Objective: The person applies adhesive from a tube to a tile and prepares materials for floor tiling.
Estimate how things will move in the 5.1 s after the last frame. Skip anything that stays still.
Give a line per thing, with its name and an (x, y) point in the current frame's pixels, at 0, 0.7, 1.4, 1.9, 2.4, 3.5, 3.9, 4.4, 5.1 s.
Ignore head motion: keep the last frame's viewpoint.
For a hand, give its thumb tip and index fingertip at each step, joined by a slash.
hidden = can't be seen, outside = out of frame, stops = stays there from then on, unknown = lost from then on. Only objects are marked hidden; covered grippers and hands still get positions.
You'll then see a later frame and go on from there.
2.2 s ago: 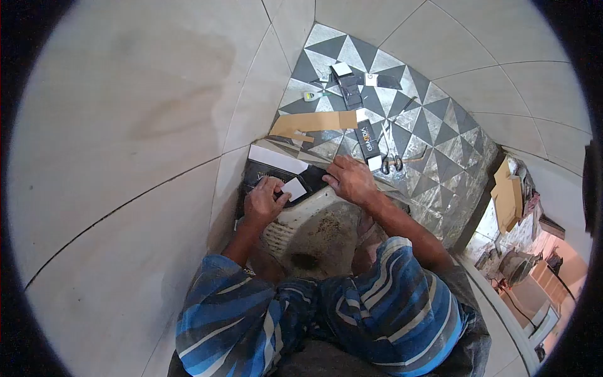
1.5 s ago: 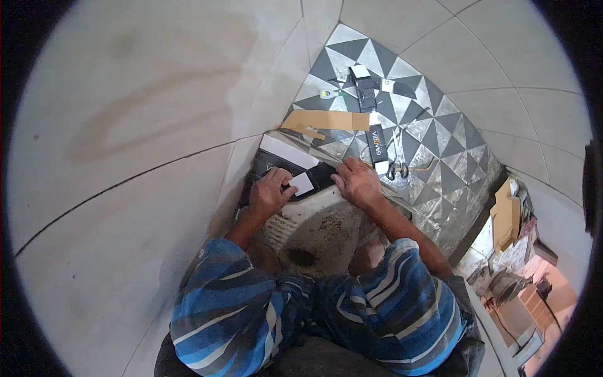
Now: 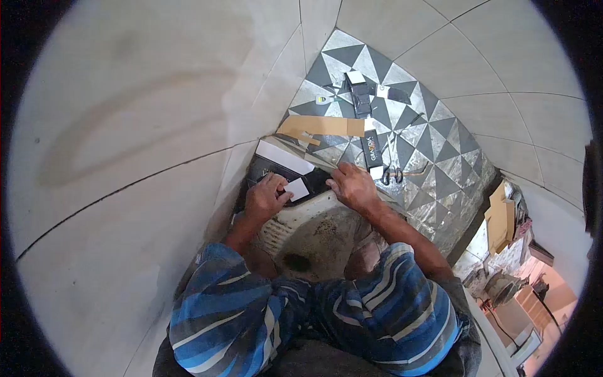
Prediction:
small black cardboard piece with white flap: (309, 184) (309, 184) (311, 185) (316, 183) (318, 178) stops
black-handled metal scissors: (392, 160) (392, 160) (392, 160) (392, 160) (392, 160) (392, 162) (389, 171) (364, 188) (359, 188)
left hand: (290, 195)/(283, 185) (290, 196)/(284, 186) (290, 195)/(286, 183) (299, 197)/(304, 186) (307, 196)/(331, 177) (308, 190)/(336, 177) (308, 191)/(335, 177) (311, 191)/(335, 179) (307, 193)/(323, 186)
right hand: (330, 184)/(337, 178) (343, 174)/(343, 172) (342, 182)/(347, 180) (342, 183)/(345, 180) (344, 182)/(350, 180) (385, 177)/(401, 173) (393, 184)/(401, 180) (384, 210)/(382, 186) (379, 205)/(377, 185)

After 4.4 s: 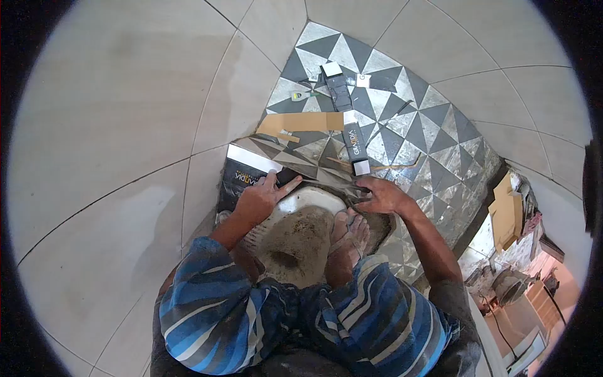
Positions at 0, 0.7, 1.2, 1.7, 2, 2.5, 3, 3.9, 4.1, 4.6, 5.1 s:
left hand: (278, 191)/(301, 178) (275, 193)/(291, 185) (278, 194)/(299, 181) (277, 191)/(297, 180) (275, 193)/(296, 181) (275, 194)/(291, 180) (274, 194)/(296, 181) (273, 195)/(284, 169) stops
right hand: (360, 208)/(359, 183) (352, 203)/(351, 182) stops

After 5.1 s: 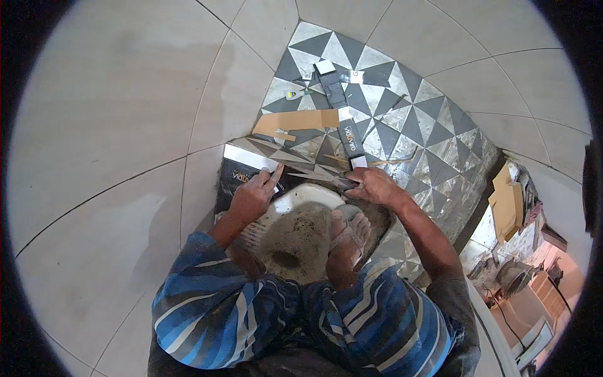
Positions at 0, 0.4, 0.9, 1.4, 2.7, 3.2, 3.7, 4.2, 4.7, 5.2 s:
small black cardboard piece with white flap: (285, 179) (285, 180) (286, 179) (284, 181) (281, 192) (282, 193) stops
black-handled metal scissors: (329, 177) (329, 178) (339, 178) (335, 186) (323, 189) stops
left hand: (273, 189)/(281, 165) (273, 189)/(281, 165) (275, 190)/(284, 163) (282, 177)/(283, 164) (282, 182)/(286, 152) (280, 188)/(289, 158) (280, 186)/(289, 160) stops
right hand: (348, 195)/(347, 177) (347, 195)/(347, 178) (357, 198)/(358, 178) (365, 203)/(364, 180) (357, 211)/(353, 199) (356, 213)/(351, 200) (356, 211)/(351, 194) (355, 214)/(350, 198) stops

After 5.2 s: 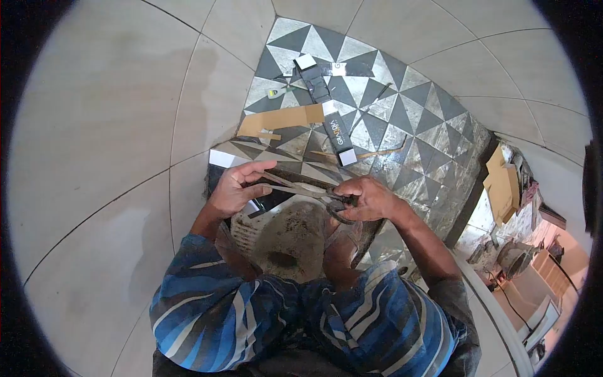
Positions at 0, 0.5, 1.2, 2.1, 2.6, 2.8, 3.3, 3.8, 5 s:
black-handled metal scissors: (310, 192) (313, 188) (317, 187) (309, 197) (310, 199) (311, 199) (308, 198) (307, 196) (360, 150)
left hand: (267, 192)/(274, 165) (269, 191)/(277, 166) (272, 187)/(271, 154) (270, 192)/(269, 152) (266, 197)/(269, 154) (268, 195)/(269, 154) (270, 192)/(268, 151) (267, 191)/(269, 153) (263, 182)/(264, 166)
right hand: (343, 214)/(338, 193) (339, 212)/(337, 196) (347, 205)/(347, 189) (345, 220)/(339, 201) (344, 221)/(340, 203) (344, 222)/(339, 201) (341, 223)/(337, 199) (337, 222)/(339, 206) (358, 162)/(366, 157)

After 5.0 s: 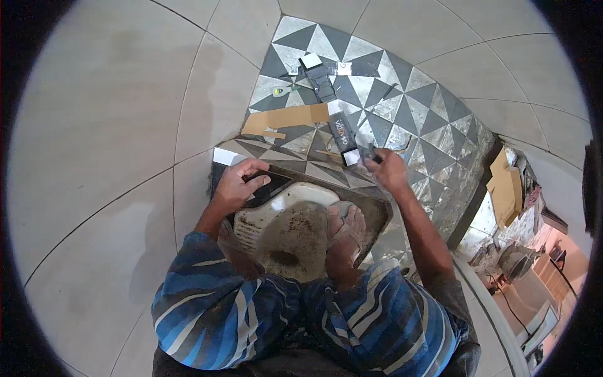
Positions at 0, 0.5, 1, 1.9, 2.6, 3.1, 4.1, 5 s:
small black cardboard piece with white flap: (271, 186) (277, 174) (267, 180) (276, 172) (276, 172) (276, 172) (276, 172) hidden
black-handled metal scissors: (365, 151) (382, 144) (375, 137) (378, 143) stops
small glue bottle with green nozzle: (280, 92) (280, 92) (280, 92) (287, 140) (287, 160) (278, 200) hidden (273, 200)
left hand: (267, 181)/(268, 165) (273, 175)/(268, 160) (254, 192)/(247, 174) (267, 185)/(268, 171) (275, 178)/(267, 190) (278, 202)/(264, 204) (180, 157)/(217, 179) (251, 126)/(232, 146)
right hand: (362, 163)/(371, 157) (382, 160)/(392, 155) (368, 146)/(380, 146) (286, 140)/(284, 124) (287, 160)/(283, 145) (287, 190)/(281, 198) (257, 203)/(258, 218) (263, 184)/(260, 206)

